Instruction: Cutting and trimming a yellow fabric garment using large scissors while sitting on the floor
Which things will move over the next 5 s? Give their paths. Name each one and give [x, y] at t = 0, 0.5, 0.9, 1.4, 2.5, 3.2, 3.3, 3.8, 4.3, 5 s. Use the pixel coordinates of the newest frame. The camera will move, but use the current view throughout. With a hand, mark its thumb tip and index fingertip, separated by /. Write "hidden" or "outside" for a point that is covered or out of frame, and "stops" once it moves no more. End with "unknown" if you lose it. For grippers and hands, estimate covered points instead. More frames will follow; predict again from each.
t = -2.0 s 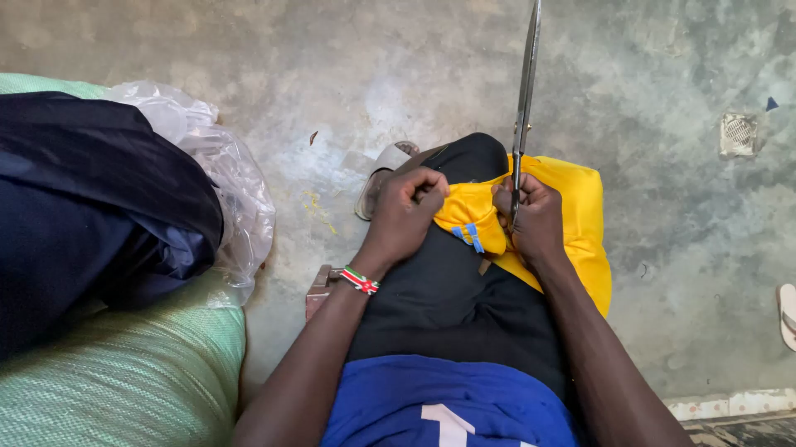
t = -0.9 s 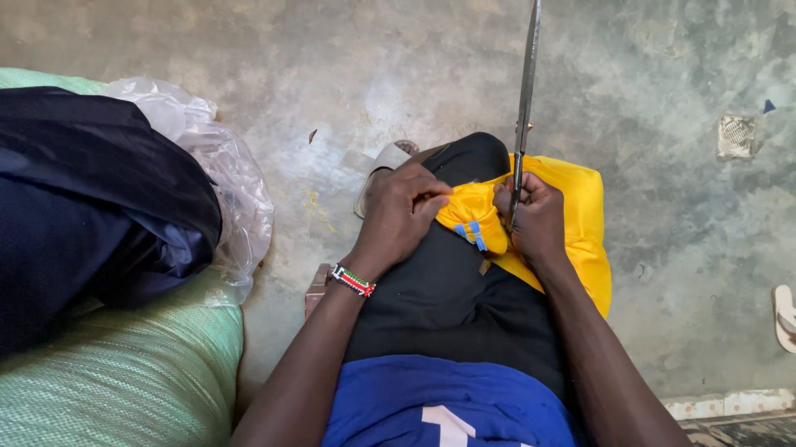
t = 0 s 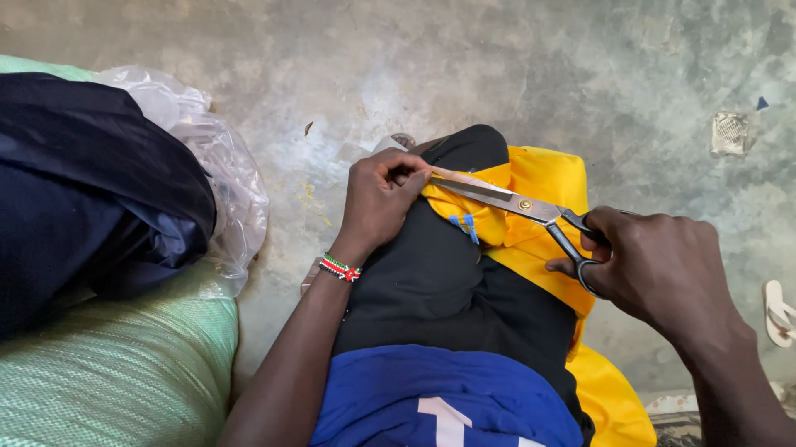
large metal scissors with black handles: [527, 206] [518, 158] [521, 114] [578, 157] [558, 244] [566, 308] [568, 306] [552, 294] [550, 291] [545, 287]
yellow garment with blue stripes: [522, 214] [525, 210] [525, 201] [531, 197] [529, 206] [551, 216] stops
left hand: [426, 176]/[428, 175] [387, 158]/[357, 114] [465, 184]/[472, 173] [515, 179]/[504, 194] [522, 234]/[479, 146] [527, 274]/[531, 185] [525, 268]/[527, 178] [527, 281]/[541, 195] [535, 283]/[528, 212] [534, 279]/[532, 194]
right hand: [565, 267]/[611, 258] [515, 229]/[551, 226] [494, 195]/[518, 191] [520, 245]/[551, 245] [550, 295]/[578, 302] [553, 373]/[590, 372] [554, 370]/[589, 365] [527, 375]/[579, 347] [529, 371]/[587, 357] [523, 362]/[587, 356]

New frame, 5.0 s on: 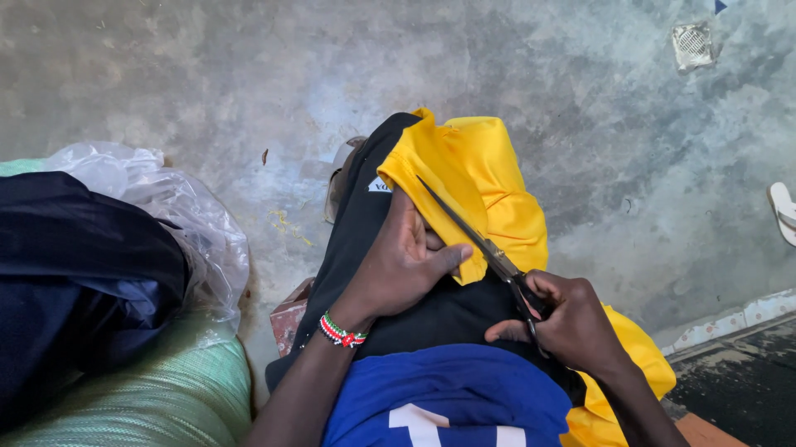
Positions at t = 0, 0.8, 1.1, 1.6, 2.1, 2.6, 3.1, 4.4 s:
large metal scissors with black handles: [498, 258] [502, 253] [502, 256] [506, 260] [527, 277] [539, 282] [531, 291] [507, 253]
left hand: [463, 258]/[443, 173] [467, 237]/[453, 187] [464, 245]/[454, 193] [454, 251]/[449, 186] [448, 242]/[427, 160] [444, 227]/[415, 163] [444, 231]/[436, 164] [456, 239]/[457, 186]
right hand: [490, 338]/[549, 319] [494, 334]/[542, 312] [495, 354]/[533, 304] [499, 357]/[547, 314] [524, 371]/[569, 328] [533, 373]/[566, 323] [524, 383]/[579, 356] [493, 332]/[541, 303]

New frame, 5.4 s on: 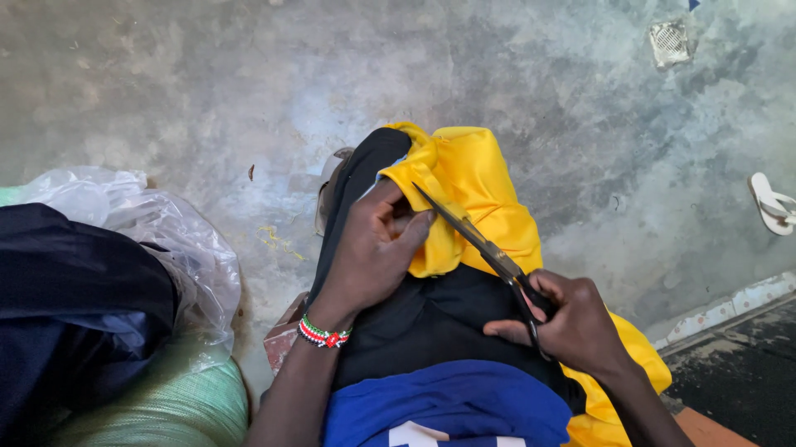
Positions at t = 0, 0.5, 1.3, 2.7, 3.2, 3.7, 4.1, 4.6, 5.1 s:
left hand: [430, 223]/[437, 189] [438, 248]/[423, 166] [445, 239]/[437, 174] [442, 243]/[440, 198] [449, 250]/[438, 198] [442, 234]/[444, 212] [443, 241]/[432, 201] [437, 244]/[432, 205] [435, 247]/[428, 215]
right hand: [491, 331]/[545, 323] [477, 341]/[520, 309] [479, 335]/[524, 317] [476, 347]/[522, 312] [474, 333]/[528, 313] [490, 318]/[542, 315] [481, 333]/[524, 305] [477, 332]/[530, 311] [478, 313]/[530, 307]

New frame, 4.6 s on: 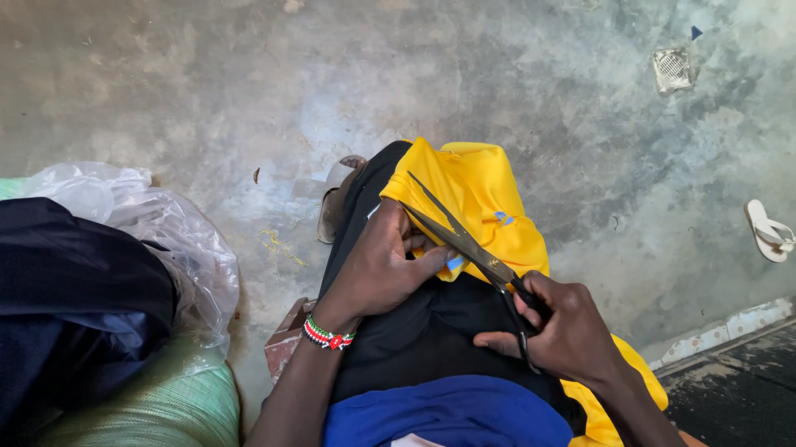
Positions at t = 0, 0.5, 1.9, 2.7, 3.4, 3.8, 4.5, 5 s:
large metal scissors with black handles: [494, 267] [489, 262] [438, 341] stops
yellow garment with blue stripes: [469, 209] [468, 207] [451, 211] [456, 218] [448, 211] [435, 229] [556, 265] [533, 204]
small yellow fabric scrap: hidden hidden hidden hidden outside [148, 201] stops
left hand: [448, 255]/[444, 217] [445, 257]/[439, 226] [333, 192]/[331, 169] [403, 194]/[388, 164] outside [507, 286]/[487, 222] [569, 438]/[588, 397] [543, 436]/[551, 424]
right hand: [482, 344]/[535, 325] [483, 325]/[535, 322] [536, 248]/[537, 232] [514, 225]/[516, 214] [518, 235]/[514, 219] [533, 224]/[532, 200] [474, 172]/[464, 168] [637, 233]/[625, 225]

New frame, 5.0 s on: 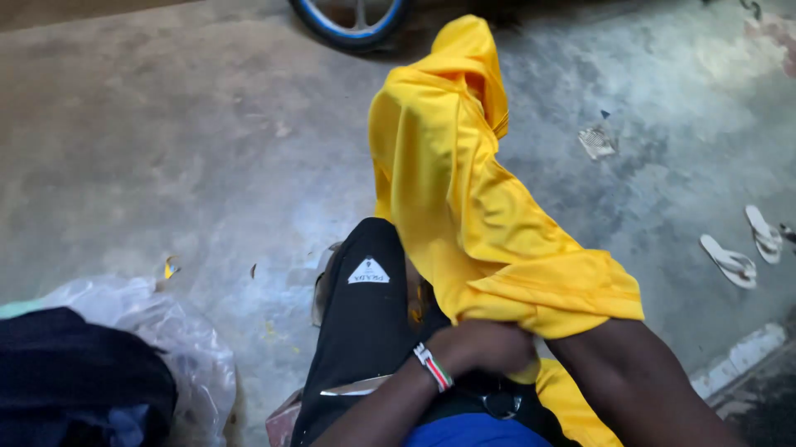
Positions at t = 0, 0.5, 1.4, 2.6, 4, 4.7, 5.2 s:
yellow garment with blue stripes: [479, 211] [553, 243] [441, 273] [431, 259] [674, 409] hidden hidden
plain yellow garment: hidden hidden hidden hidden [536, 405] [536, 405] [559, 432]
left hand: [526, 387]/[535, 382] [557, 355]/[569, 351] [293, 221]/[309, 209] [390, 237]/[395, 247] [500, 329]/[502, 296] [511, 386]/[520, 361] [542, 372]/[544, 362]
right hand: [570, 226]/[559, 222] [676, 313]/[661, 309] [655, 200]/[637, 206] [498, 209]/[493, 231] outside outside outside

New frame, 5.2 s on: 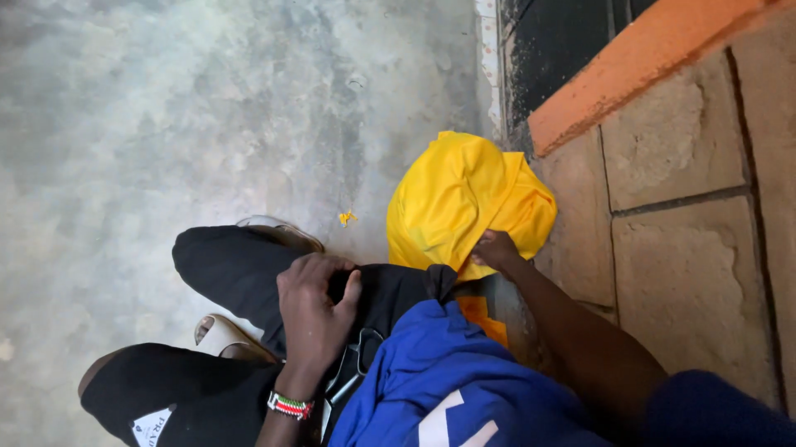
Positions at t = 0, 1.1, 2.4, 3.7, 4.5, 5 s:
large metal scissors with black handles: [342, 382] [342, 382] [342, 382] [314, 207] [190, 167] [211, 161]
plain yellow garment: [466, 205] [238, 321] [233, 370] [218, 382] [230, 334] [219, 349]
left hand: [356, 282]/[350, 270] [102, 389]/[76, 360] [125, 396]/[131, 405] [195, 395]/[152, 372] [253, 285]/[169, 304] [268, 283]/[239, 272]
right hand: [471, 246]/[472, 239] [193, 317]/[148, 271] [224, 358]/[219, 354] [377, 290]/[341, 251] [251, 286]/[245, 252] [256, 275]/[254, 247]

